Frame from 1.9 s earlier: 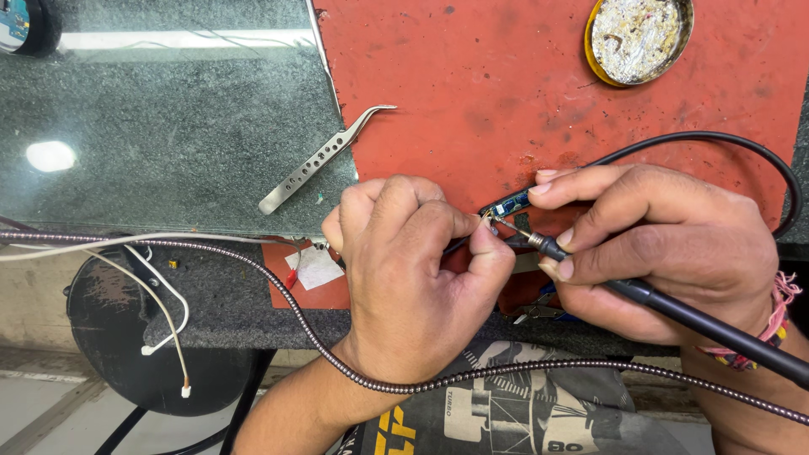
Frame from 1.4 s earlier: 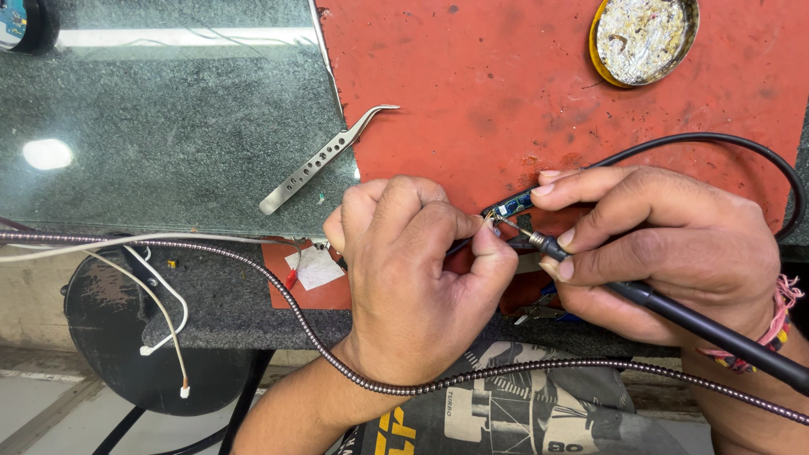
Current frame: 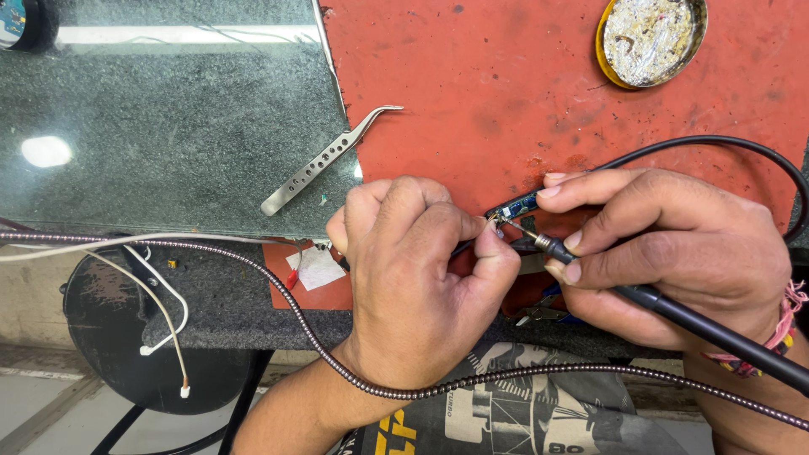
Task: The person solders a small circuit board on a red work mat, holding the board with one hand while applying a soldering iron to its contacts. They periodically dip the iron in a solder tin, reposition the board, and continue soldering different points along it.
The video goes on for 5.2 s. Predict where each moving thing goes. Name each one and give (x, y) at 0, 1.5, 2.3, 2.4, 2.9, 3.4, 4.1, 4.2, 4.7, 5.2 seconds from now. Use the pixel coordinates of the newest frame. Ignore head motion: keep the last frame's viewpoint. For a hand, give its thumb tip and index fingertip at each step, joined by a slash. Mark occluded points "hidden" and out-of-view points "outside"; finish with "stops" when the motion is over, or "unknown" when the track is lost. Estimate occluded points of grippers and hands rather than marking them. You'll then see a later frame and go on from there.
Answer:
black soldering iron: (650, 297) (651, 307) (648, 304) (648, 304) (648, 305) (647, 306) (647, 306) (648, 306) (669, 274) (663, 273)
right hand: (555, 284)/(574, 273) (556, 295)/(580, 280) (555, 293)/(575, 279) (555, 292)/(578, 278) (557, 296)/(580, 282) (556, 293)/(579, 279) (555, 294)/(579, 280) (556, 293)/(580, 280) (574, 244)/(601, 240) (566, 243)/(590, 236)

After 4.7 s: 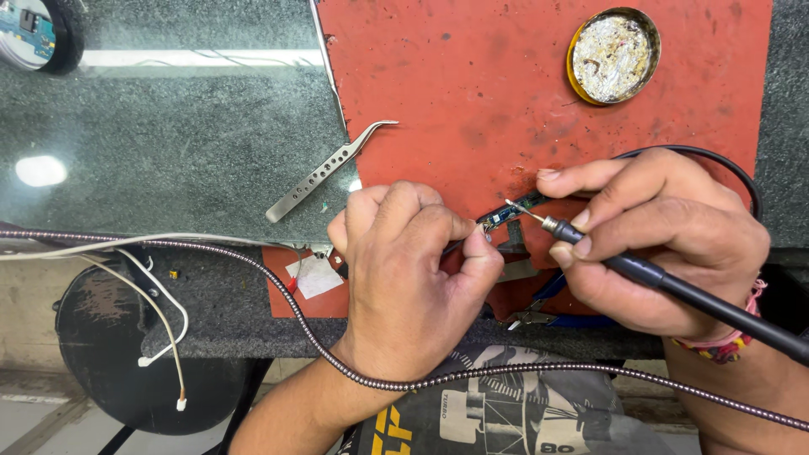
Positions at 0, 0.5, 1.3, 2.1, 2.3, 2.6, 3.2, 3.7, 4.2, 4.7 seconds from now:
black soldering iron: (650, 274) (644, 274) (725, 236) (760, 111) (740, 104) (735, 108) (736, 105) (735, 104) (794, 117) (658, 322)
small blue circuit board with black cable: (503, 215) (503, 212) (515, 205) (522, 210) stops
left hand: (478, 242)/(465, 244) (474, 241)/(465, 238) (485, 249)/(482, 218) (566, 189)/(563, 82) (569, 153)/(567, 34) (564, 154)/(566, 38) (562, 152)/(566, 36) (561, 152)/(566, 35) (518, 161)/(540, 69) (485, 254)/(493, 226)
right hand: (562, 249)/(587, 244) (555, 248)/(576, 241) (612, 183)/(653, 179) (651, 107)/(687, 81) (632, 103)/(661, 88) (633, 110)/(655, 94) (632, 101)/(656, 90) (628, 106)/(656, 89) (688, 101)/(732, 89) (586, 290)/(615, 284)

